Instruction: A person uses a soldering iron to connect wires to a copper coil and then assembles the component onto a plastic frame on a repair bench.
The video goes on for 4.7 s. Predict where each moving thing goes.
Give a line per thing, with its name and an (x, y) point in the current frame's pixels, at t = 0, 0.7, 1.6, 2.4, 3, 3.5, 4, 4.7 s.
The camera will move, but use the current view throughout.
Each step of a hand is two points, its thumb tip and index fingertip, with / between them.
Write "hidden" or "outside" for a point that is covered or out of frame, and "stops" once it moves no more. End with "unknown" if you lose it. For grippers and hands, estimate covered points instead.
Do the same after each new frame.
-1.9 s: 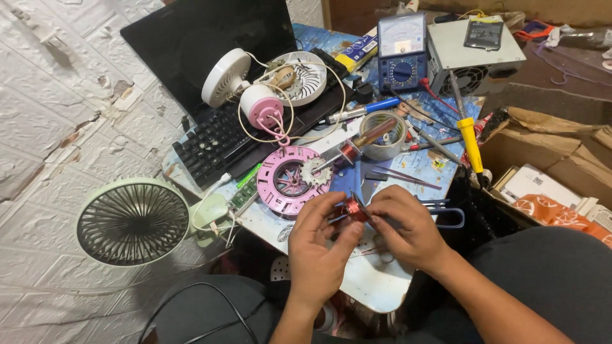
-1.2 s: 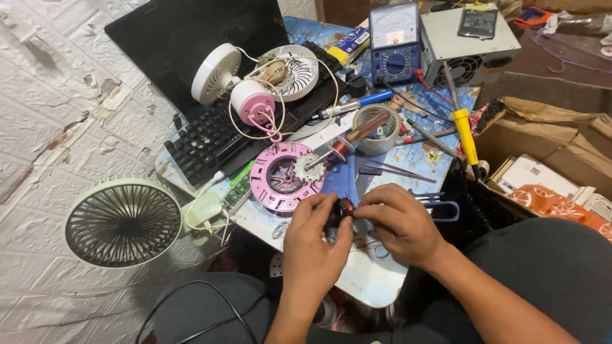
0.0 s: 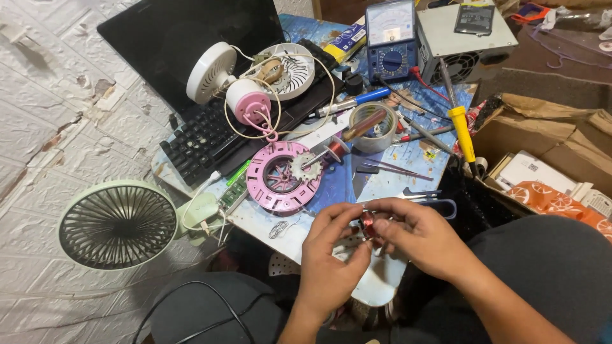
copper coil on black bobbin: (368, 225) (361, 220) (368, 200) (364, 194) (363, 199) stops
left hand: (366, 242)/(364, 208) (364, 233)/(350, 204) (377, 224)/(353, 193) (372, 212)/(349, 182) (368, 208)/(349, 185) (368, 219)/(350, 190) (374, 220)/(351, 188) (371, 212)/(350, 186)
right hand: (376, 225)/(364, 208) (376, 232)/(366, 198) (374, 202)/(353, 186) (381, 199)/(358, 171) (378, 212)/(353, 168) (375, 199)/(356, 183) (379, 208)/(358, 177) (383, 212)/(369, 200)

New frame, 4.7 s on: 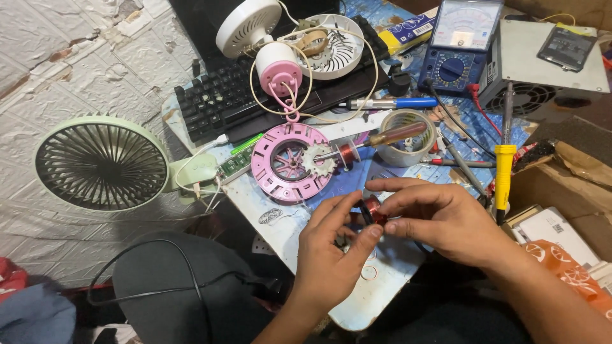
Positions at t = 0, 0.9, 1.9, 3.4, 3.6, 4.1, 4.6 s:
right hand: (389, 232)/(377, 214) (391, 235)/(381, 185) (392, 240)/(380, 178) (387, 243)/(370, 192) (387, 244)/(369, 193) (387, 216)/(380, 214) (388, 211)/(385, 213)

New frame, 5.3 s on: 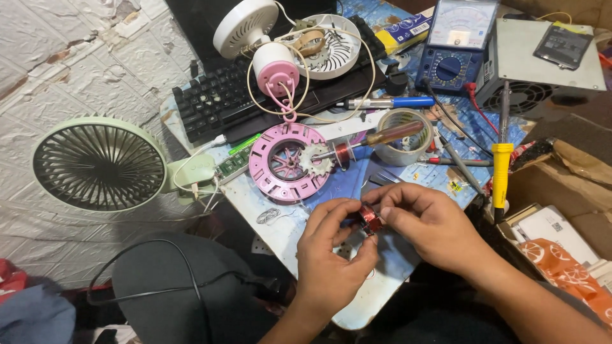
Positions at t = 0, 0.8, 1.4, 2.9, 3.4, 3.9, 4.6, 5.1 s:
left hand: (371, 237)/(361, 206) (370, 237)/(362, 205) (364, 229)/(354, 199) (365, 225)/(353, 201) (365, 230)/(351, 200) (339, 207)/(357, 182) (364, 229)/(346, 186) (366, 227)/(348, 188)
right hand: (383, 210)/(387, 219) (381, 212)/(382, 217) (379, 231)/(379, 219) (375, 226)/(377, 205) (371, 237)/(379, 209) (379, 234)/(386, 209) (381, 234)/(381, 204) (378, 235)/(375, 196)

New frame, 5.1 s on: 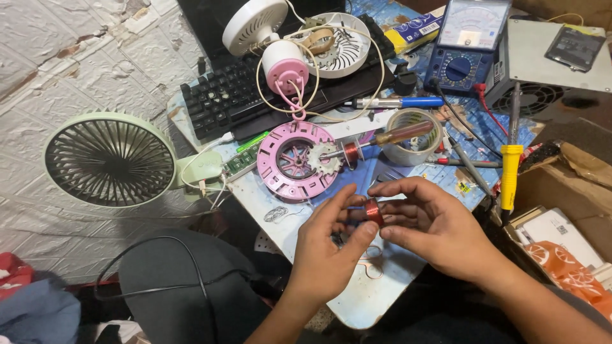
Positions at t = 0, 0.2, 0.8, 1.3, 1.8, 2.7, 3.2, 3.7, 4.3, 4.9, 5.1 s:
left hand: (372, 226)/(354, 187) (374, 230)/(353, 186) (372, 228)/(354, 185) (373, 234)/(357, 187) (373, 231)/(366, 194) (367, 223)/(358, 190) (375, 235)/(361, 192) (375, 234)/(362, 194) (370, 232)/(355, 191) stops

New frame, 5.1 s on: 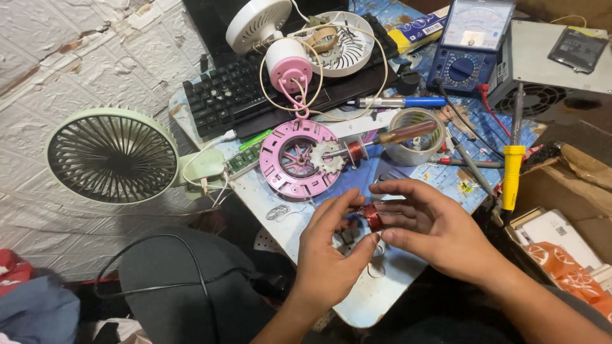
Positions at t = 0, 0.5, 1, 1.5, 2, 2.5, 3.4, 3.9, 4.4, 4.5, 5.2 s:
copper coil on black bobbin: (372, 218) (369, 218) (371, 217) (373, 218) (373, 218) (370, 218) (348, 221) (347, 223) (340, 226) stops
left hand: (372, 235)/(358, 190) (375, 236)/(359, 193) (377, 241)/(356, 193) (374, 239)/(361, 195) (373, 231)/(361, 192) (372, 233)/(364, 198) (352, 232)/(353, 207) (352, 233)/(353, 207) (348, 236)/(347, 209) (348, 236)/(346, 210) (334, 234)/(340, 210)
right hand: (385, 237)/(378, 189) (384, 237)/(375, 189) (384, 229)/(377, 188) (383, 232)/(377, 190) (384, 238)/(379, 189) (384, 234)/(377, 194) (372, 207)/(358, 189) (370, 208)/(359, 200) (370, 209)/(361, 206) stops

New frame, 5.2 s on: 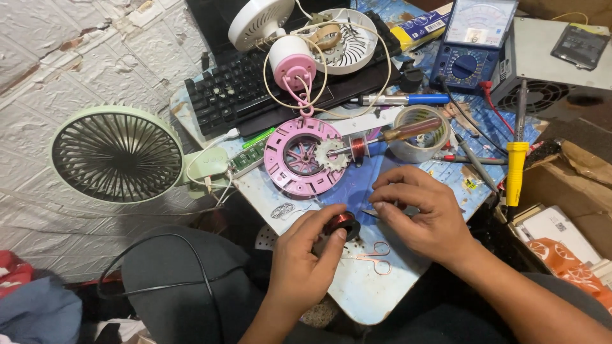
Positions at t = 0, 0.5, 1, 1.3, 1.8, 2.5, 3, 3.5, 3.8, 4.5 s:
copper coil on black bobbin: (342, 226) (343, 225) (334, 232) (330, 237) (330, 232) (320, 229) (315, 227) (309, 226) (306, 224) (305, 221)
left hand: (340, 232)/(344, 207) (337, 231)/(339, 204) (331, 235)/(338, 216) (326, 231)/(333, 215) (356, 239)/(335, 206) (328, 242)/(319, 198) (322, 241)/(317, 198) (312, 246)/(321, 203) (319, 234)/(304, 199) (317, 231)/(302, 198)
right hand: (377, 203)/(369, 200) (378, 202)/(370, 201) (373, 211)/(365, 210) (369, 215)/(360, 211) (372, 211)/(363, 207) (375, 207)/(368, 204) (370, 218)/(362, 213) (370, 219)/(362, 213) stops

